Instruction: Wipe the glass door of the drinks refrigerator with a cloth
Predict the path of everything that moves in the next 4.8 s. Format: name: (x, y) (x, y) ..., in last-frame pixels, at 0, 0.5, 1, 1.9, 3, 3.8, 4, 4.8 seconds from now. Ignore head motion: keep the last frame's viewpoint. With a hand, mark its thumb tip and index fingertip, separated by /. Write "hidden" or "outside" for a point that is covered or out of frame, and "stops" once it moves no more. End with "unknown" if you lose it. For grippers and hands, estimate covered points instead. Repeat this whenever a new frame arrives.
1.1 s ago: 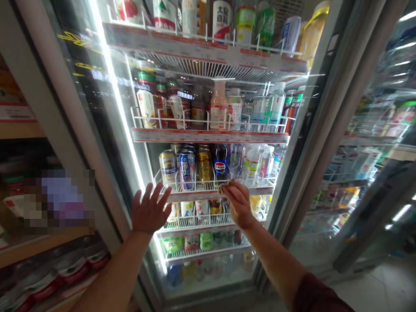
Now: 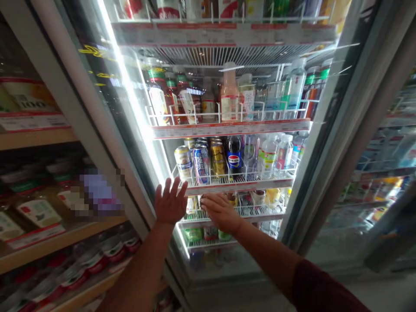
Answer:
small crumpled whitish cloth: (205, 203) (196, 194) (197, 191) (232, 178) (257, 189) (246, 172) (282, 131) (266, 109)
left hand: (184, 196)/(186, 183) (184, 196)/(183, 183) (184, 195)/(182, 183) (185, 196)/(182, 181) (186, 196)/(183, 181) (186, 196)/(183, 182) (186, 196)/(183, 181) (185, 184)/(185, 168)
right hand: (206, 208)/(199, 207) (198, 203)/(191, 199) (198, 206)/(191, 201) (232, 191)/(224, 184) (260, 190)/(253, 184) (253, 175)/(243, 165) (277, 146)/(276, 127) (260, 122)/(254, 100)

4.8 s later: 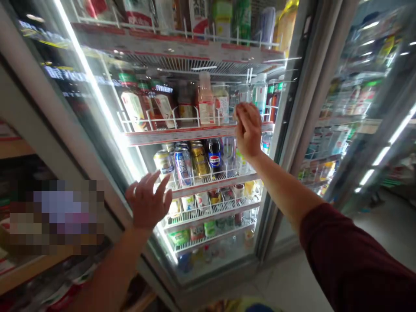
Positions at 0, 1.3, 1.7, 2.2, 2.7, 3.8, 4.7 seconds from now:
small crumpled whitish cloth: (239, 116) (212, 143) (201, 162) (204, 161) (239, 141) (211, 183) (235, 164)
left hand: (169, 188)/(169, 172) (177, 135)/(177, 109) (178, 135)/(178, 109) (177, 134)/(178, 109) (182, 180)/(186, 165) (182, 180)/(184, 162) (182, 180)/(183, 163)
right hand: (235, 127)/(229, 109) (217, 149)/(209, 138) (210, 166)/(195, 159) (212, 170)/(198, 163) (236, 156)/(228, 142) (220, 181)/(206, 179) (241, 168)/(230, 167)

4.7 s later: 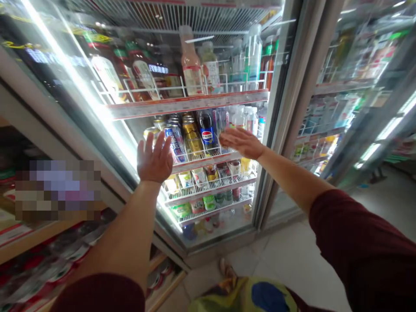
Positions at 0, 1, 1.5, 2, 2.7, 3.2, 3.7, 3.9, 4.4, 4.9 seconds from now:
small crumpled whitish cloth: (225, 138) (231, 132) (210, 142) (204, 132) (193, 151) (191, 152) (195, 150) (199, 123) (202, 129) (206, 138)
right hand: (232, 142)/(220, 141) (240, 135)/(229, 127) (219, 142)/(205, 137) (214, 140)/(199, 133) (200, 151)/(190, 150) (194, 155)/(186, 155) (200, 153)/(187, 151) (202, 138)/(188, 130) (206, 142)/(193, 133) (212, 148)/(200, 140)

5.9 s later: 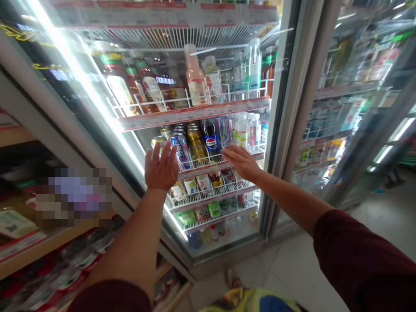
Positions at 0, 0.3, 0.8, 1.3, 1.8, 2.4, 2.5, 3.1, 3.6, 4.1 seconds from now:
small crumpled whitish cloth: (226, 154) (222, 127) (190, 144) (201, 156) (216, 159) (231, 147) (250, 121) (251, 140) (241, 146) (213, 158)
right hand: (234, 155)/(222, 149) (223, 141)/(213, 128) (196, 155)/(181, 149) (208, 160)/(193, 156) (224, 158)/(210, 155) (238, 152)/(224, 148) (247, 137)/(239, 126) (250, 147)/(245, 136) (245, 151)/(237, 142) (223, 160)/(210, 155)

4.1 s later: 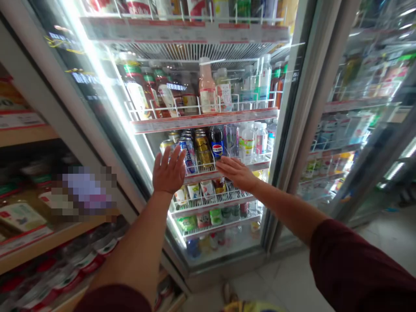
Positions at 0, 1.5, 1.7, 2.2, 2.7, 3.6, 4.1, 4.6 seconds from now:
small crumpled whitish cloth: (220, 165) (203, 155) (204, 160) (204, 157) (204, 161) (223, 159) (220, 157) (218, 152)
left hand: (183, 167)/(185, 152) (183, 167)/(184, 152) (183, 167)/(184, 152) (182, 167)/(183, 152) (210, 186)/(209, 169) (228, 169)/(234, 155) (220, 165)/(225, 151) (218, 161)/(228, 148)
right hand: (230, 167)/(217, 161) (210, 165)/(195, 158) (210, 170)/(194, 163) (209, 165)/(200, 152) (203, 175)/(202, 154) (249, 154)/(258, 139) (248, 162)/(251, 147) (248, 162)/(248, 147)

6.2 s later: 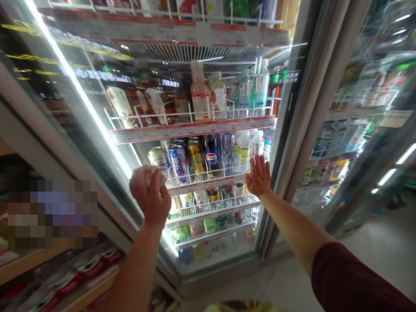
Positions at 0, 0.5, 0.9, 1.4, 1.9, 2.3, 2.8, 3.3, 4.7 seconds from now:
small crumpled whitish cloth: (150, 178) (150, 192) (138, 186) (143, 174) (183, 168) (192, 153) (218, 155) (247, 147) (156, 165)
left hand: (166, 186)/(167, 173) (169, 201)/(152, 189) (153, 195)/(138, 181) (156, 183)/(141, 166) (182, 175)/(183, 159) (194, 164)/(196, 145) (215, 162)/(225, 144) (238, 150)/(254, 134) (163, 174)/(158, 158)

